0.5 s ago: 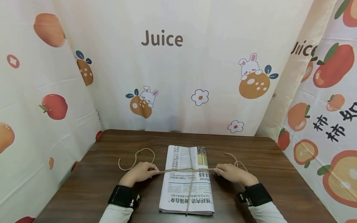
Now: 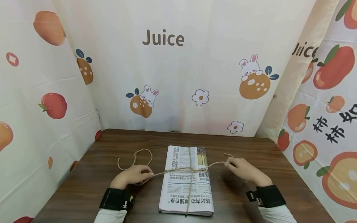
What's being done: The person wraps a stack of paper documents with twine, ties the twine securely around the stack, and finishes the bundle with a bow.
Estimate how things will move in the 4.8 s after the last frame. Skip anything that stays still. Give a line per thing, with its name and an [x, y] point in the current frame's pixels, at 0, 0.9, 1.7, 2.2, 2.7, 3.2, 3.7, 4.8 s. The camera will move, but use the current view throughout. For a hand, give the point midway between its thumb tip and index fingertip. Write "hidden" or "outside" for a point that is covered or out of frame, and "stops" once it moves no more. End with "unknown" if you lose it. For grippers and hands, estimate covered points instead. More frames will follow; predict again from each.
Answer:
left hand: [152, 178] [149, 187] [146, 182] [144, 183] [143, 184] [145, 185] [145, 187] [144, 189]
right hand: [227, 168] [245, 148] [250, 143] [257, 138] [237, 117] [213, 112] [173, 118] [197, 154]

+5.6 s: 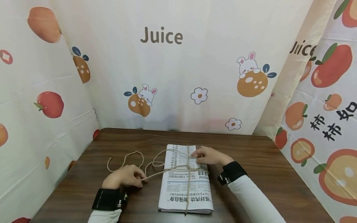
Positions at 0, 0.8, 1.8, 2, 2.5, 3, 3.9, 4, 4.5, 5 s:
left hand: [142, 186] [123, 156] [125, 136] [130, 134] [146, 129] [157, 131] [156, 142] [156, 144] [163, 151] [167, 158]
right hand: [194, 160] [196, 161] [196, 161] [195, 161] [195, 157] [182, 151] [197, 125] [201, 126] [206, 130] [202, 134]

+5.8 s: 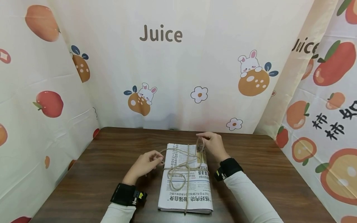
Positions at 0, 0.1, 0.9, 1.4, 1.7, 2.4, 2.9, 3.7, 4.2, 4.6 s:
left hand: [162, 160] [162, 160] [165, 165] [174, 173] [175, 179] [165, 163] [160, 154] [159, 157] stops
right hand: [199, 137] [198, 138] [201, 149] [200, 154] [200, 155] [194, 160] [194, 162] [196, 162] [196, 160] [196, 159]

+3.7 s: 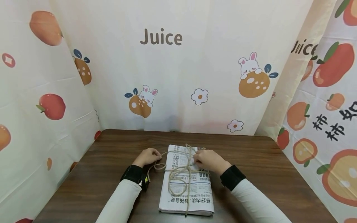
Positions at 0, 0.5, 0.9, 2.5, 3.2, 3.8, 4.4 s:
left hand: [160, 158] [159, 159] [158, 159] [129, 152] [153, 158] [168, 164] [168, 168]
right hand: [196, 164] [197, 162] [197, 161] [287, 160] [230, 160] [210, 169] [214, 164]

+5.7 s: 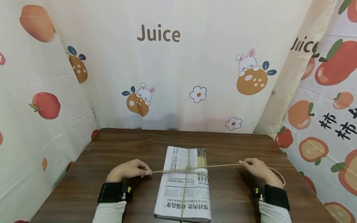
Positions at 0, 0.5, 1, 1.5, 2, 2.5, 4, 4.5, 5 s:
left hand: [149, 175] [162, 172] [164, 178] [165, 174] [164, 174] [164, 178] [151, 168] [150, 153] [158, 149]
right hand: [245, 166] [227, 166] [208, 176] [211, 175] [216, 172] [212, 181] [209, 168] stops

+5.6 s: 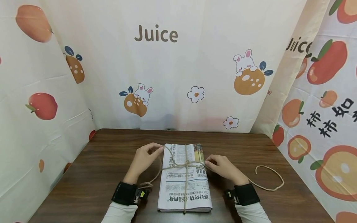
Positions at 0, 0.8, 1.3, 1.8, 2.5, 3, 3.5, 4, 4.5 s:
left hand: [163, 150] [174, 153] [181, 153] [184, 161] [185, 167] [184, 165] stops
right hand: [205, 165] [198, 162] [188, 156] [189, 154] [190, 151] [205, 156] [230, 164] [235, 176] [243, 167]

